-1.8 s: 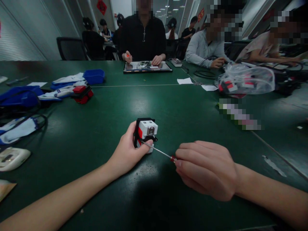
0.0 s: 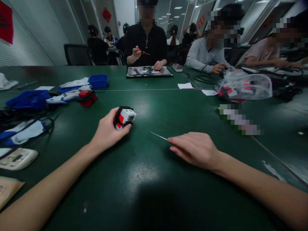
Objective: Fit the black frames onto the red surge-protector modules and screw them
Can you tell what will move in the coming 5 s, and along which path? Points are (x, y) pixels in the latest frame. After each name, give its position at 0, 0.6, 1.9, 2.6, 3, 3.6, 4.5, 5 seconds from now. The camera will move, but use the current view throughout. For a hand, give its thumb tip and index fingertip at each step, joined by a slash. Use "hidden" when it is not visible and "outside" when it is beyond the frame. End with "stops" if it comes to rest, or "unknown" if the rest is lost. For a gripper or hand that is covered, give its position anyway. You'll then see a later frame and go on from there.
red and grey surge-protector module with black frame: (125, 118) (63, 112) (62, 113) (55, 114) stops
small screwdriver: (168, 140) (164, 141) (157, 166) (159, 169) (159, 169) (152, 178) (157, 186) (153, 182)
left hand: (131, 126)/(124, 110) (87, 120)/(66, 104) (84, 114)/(71, 95) (102, 116)/(97, 107) (104, 118)/(101, 110) (88, 93)/(75, 83) (99, 96)/(87, 89) (99, 94)/(85, 92)
right hand: (172, 149)/(169, 143) (167, 146)/(163, 142) (163, 175)/(162, 171) (167, 175)/(159, 166) (166, 175)/(161, 167) (158, 188)/(159, 182) (165, 193)/(163, 184) (161, 191)/(160, 183)

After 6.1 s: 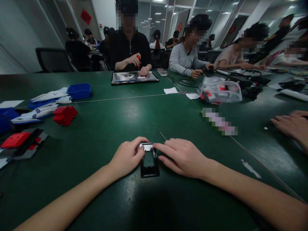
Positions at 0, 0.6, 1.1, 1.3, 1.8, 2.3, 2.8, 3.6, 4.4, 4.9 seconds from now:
small screwdriver: (166, 139) (168, 140) (167, 140) (167, 141) (165, 136) (165, 135) (164, 135) (165, 134) (177, 148) (177, 148)
black rectangular frame: (149, 160) (154, 165) (154, 166) (154, 166) (159, 152) stops
red surge-protector module: (65, 116) (65, 116) (65, 114) (67, 116) (130, 139) (138, 149) (142, 154) stops
small black clip: hidden hidden hidden hidden (74, 123) (74, 123) (74, 123) (126, 153) stops
left hand: (144, 147)/(149, 144) (89, 114)/(88, 112) (74, 115)/(57, 111) (71, 114)/(66, 115) (127, 146)/(127, 134) (135, 161)/(141, 138) (112, 135)/(112, 124) (116, 159)/(127, 152) stops
right hand: (160, 157)/(155, 146) (157, 162)/(157, 160) (156, 162)/(156, 161) (156, 162)/(154, 160) (161, 148)/(160, 148) (161, 148)/(158, 146) stops

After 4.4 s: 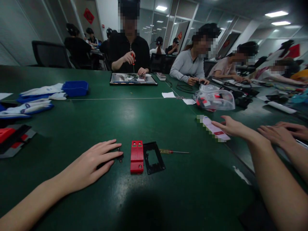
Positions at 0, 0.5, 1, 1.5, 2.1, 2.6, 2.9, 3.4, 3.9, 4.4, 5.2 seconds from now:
red surge-protector module: (137, 157) (137, 157) (137, 157) (139, 156) (139, 159) (139, 160) (140, 163) (140, 160) (138, 156) (140, 157) (136, 154)
left hand: (108, 162)/(123, 154) (108, 161)/(123, 153) (116, 167)/(121, 141) (135, 174)/(142, 141) (133, 173)/(142, 148) (130, 172)/(143, 154) (128, 174)/(144, 166) (129, 171)/(144, 161) (130, 168)/(142, 154) (131, 169)/(143, 157) (131, 168)/(138, 144)

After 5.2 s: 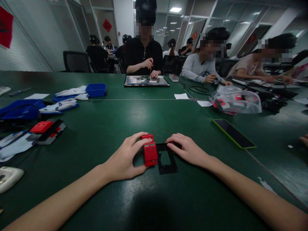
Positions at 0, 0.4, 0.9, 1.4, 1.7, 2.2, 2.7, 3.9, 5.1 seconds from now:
black rectangular frame: (167, 158) (167, 158) (167, 158) (167, 158) (167, 158) (167, 159) (167, 159) (165, 160) (172, 150)
red surge-protector module: (150, 151) (151, 152) (152, 153) (151, 152) (151, 152) (152, 153) (152, 152) (152, 150) (156, 161)
left hand: (144, 164)/(152, 141) (145, 165)/(153, 142) (145, 163)/(156, 147) (146, 164)/(155, 145) (147, 164)/(153, 142) (147, 165)/(156, 147) (146, 165)/(155, 144) (150, 168)/(152, 139) (151, 176)/(155, 148)
right hand: (168, 145)/(166, 146) (168, 144)/(166, 146) (168, 144)/(166, 146) (168, 144)/(166, 146) (168, 145)/(166, 147) (168, 145)/(166, 147) (168, 145)/(167, 147) (167, 145)/(170, 149) (172, 136)/(173, 139)

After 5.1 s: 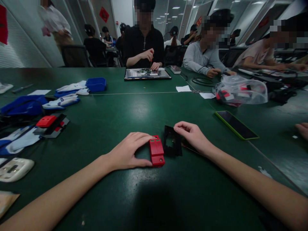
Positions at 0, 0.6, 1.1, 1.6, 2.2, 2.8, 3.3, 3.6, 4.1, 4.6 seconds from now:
black rectangular frame: (173, 141) (175, 138) (175, 141) (161, 153) (162, 157) (162, 159) (163, 160) (162, 159) (162, 158) (156, 157)
red surge-protector module: (156, 151) (160, 156) (163, 156) (163, 151) (163, 156) (163, 157) (164, 161) (162, 160) (161, 155) (158, 152)
left hand: (152, 165)/(155, 140) (150, 157)/(157, 143) (156, 163)/(157, 148) (151, 163)/(157, 137) (156, 169)/(159, 150) (156, 169)/(162, 149) (152, 167)/(163, 151) (151, 165)/(164, 159) (148, 158)/(163, 153) (144, 150)/(157, 139)
right hand: (173, 128)/(174, 131) (178, 124)/(177, 124) (174, 145)/(166, 136) (163, 176)/(150, 166) (165, 166)/(158, 148) (165, 170)/(157, 147) (166, 176)/(158, 148) (170, 180)/(157, 151) (172, 164)/(162, 147) (169, 166)/(159, 165)

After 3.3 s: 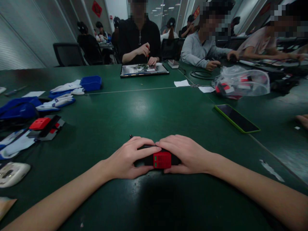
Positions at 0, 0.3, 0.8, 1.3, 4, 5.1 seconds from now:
black rectangular frame: (161, 158) (161, 157) (160, 156) (154, 155) (153, 147) (153, 147)
red surge-protector module: (162, 159) (160, 158) (159, 154) (156, 150) (153, 142) (153, 142)
small black clip: (131, 137) (131, 137) (131, 137) hidden (129, 135) (158, 143)
left hand: (150, 166)/(160, 150) (149, 165)/(161, 157) (146, 158)/(161, 151) (142, 149)/(154, 137) (128, 138)/(130, 137) (150, 147)/(154, 144)
right hand: (164, 175)/(156, 147) (169, 178)/(155, 149) (171, 162)/(159, 145) (167, 164)/(157, 164) unknown

